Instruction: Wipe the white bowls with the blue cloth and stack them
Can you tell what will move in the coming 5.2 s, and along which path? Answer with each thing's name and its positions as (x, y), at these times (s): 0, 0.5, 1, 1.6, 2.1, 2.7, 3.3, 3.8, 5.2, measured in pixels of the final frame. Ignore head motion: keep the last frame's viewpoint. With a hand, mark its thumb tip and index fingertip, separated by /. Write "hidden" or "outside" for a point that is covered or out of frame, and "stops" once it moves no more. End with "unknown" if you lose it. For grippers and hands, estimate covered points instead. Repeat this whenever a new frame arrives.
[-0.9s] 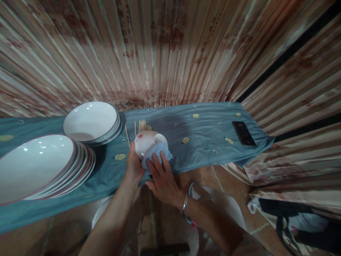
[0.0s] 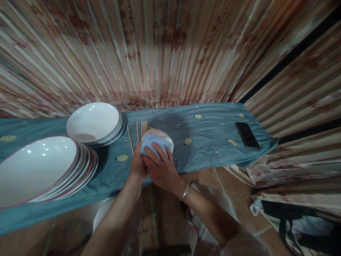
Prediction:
white bowl with red flower print: (158, 143) (162, 142) (161, 141) (161, 142) (156, 150) (157, 150) (158, 148) (158, 148) (151, 150)
blue cloth: (153, 144) (153, 135) (152, 132) (152, 131) (152, 133) (157, 131) (164, 132) (172, 137) (167, 150)
left hand: (139, 143)/(148, 139) (135, 138)/(149, 139) (137, 141)/(150, 137) (136, 138)/(151, 138) (139, 139)/(153, 136) (140, 139)/(154, 137) (143, 140)/(153, 141) (141, 140)/(151, 138) (135, 142)/(143, 134)
right hand: (147, 168)/(140, 158) (144, 154)/(140, 144) (143, 148)/(141, 139) (146, 146)/(144, 137) (155, 141)/(150, 132) (162, 137)/(154, 129) (168, 133)/(161, 129) (173, 133)/(165, 132) (162, 164)/(169, 147)

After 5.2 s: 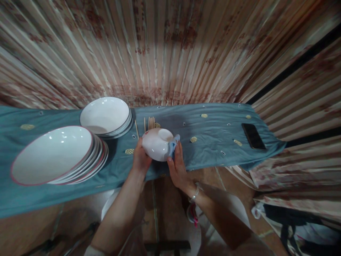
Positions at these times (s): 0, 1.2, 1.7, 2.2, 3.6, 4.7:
white bowl with red flower print: (158, 144) (163, 142) (165, 143) (164, 145) (164, 146) (164, 142)
blue cloth: (174, 145) (168, 146) (168, 141) (175, 141) (176, 140) (177, 154)
left hand: (143, 136)/(151, 129) (153, 139)/(159, 140) (156, 142)/(161, 145) (155, 141)/(162, 140) (160, 144)/(164, 144) (155, 135)/(160, 135)
right hand: (169, 159)/(176, 142) (157, 169)/(156, 153) (159, 165)/(158, 149) (170, 154)/(177, 136) (175, 152)/(175, 136) (171, 159)/(177, 152)

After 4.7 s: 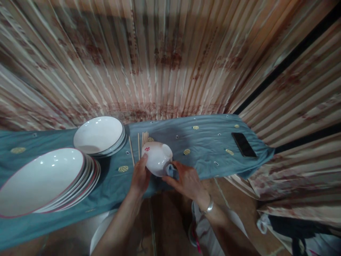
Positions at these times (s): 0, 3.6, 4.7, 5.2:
white bowl with red flower print: (157, 158) (192, 123) (186, 127) (191, 124)
blue cloth: (170, 169) (190, 141) (155, 168) (184, 136)
right hand: (164, 176)/(171, 167) (191, 130)/(189, 134) (155, 153)/(154, 154) (190, 128)/(188, 130)

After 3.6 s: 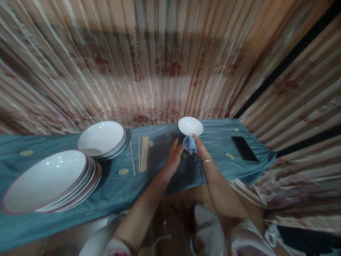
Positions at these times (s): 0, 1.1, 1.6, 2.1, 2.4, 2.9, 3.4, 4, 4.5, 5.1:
blue cloth: (190, 144) (154, 171) (184, 139) (173, 154) (162, 167) (100, 192) (89, 196) (119, 201) (182, 172) (163, 158)
white bowl with red rim: (45, 181) (45, 181) (45, 181) (45, 181) (45, 181) (45, 181) (52, 181) (77, 171) (154, 170) (156, 168)
right hand: (190, 133)/(189, 137) (154, 156)/(153, 157) (190, 132)/(188, 133) unknown

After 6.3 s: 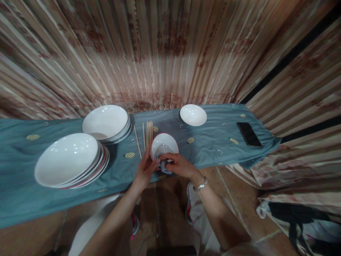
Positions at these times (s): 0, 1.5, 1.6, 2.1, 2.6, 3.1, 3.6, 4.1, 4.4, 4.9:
blue cloth: (164, 165) (165, 142) (165, 142) (169, 142) (171, 147) (171, 152) (170, 162) (164, 166) (160, 159) (159, 152)
right hand: (167, 167)/(157, 163) (168, 142)/(165, 133) (169, 143)/(166, 134) (174, 144)/(171, 136) (177, 149)/(174, 143) (177, 155)/(174, 155) (175, 164)/(170, 156) (167, 165)/(156, 159) (164, 162)/(153, 155) (163, 158)/(156, 147)

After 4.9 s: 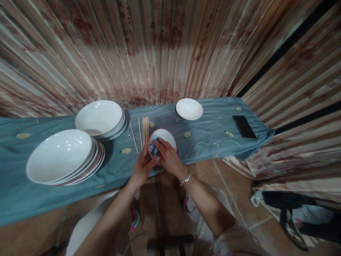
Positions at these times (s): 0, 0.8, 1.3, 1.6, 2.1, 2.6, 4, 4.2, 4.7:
blue cloth: (155, 146) (158, 146) (160, 152) (158, 156) (159, 159) (156, 154) (162, 137) (163, 140) (165, 147)
left hand: (159, 157)/(151, 139) (159, 157)/(150, 139) (153, 151)/(148, 139) stops
right hand: (160, 152)/(152, 142) (163, 150)/(159, 142) (164, 155)/(159, 148) (163, 157)/(156, 152) (161, 161)/(152, 160) (155, 156)/(150, 152) (167, 141)/(163, 131) (169, 143)/(165, 135) (168, 149)/(164, 146)

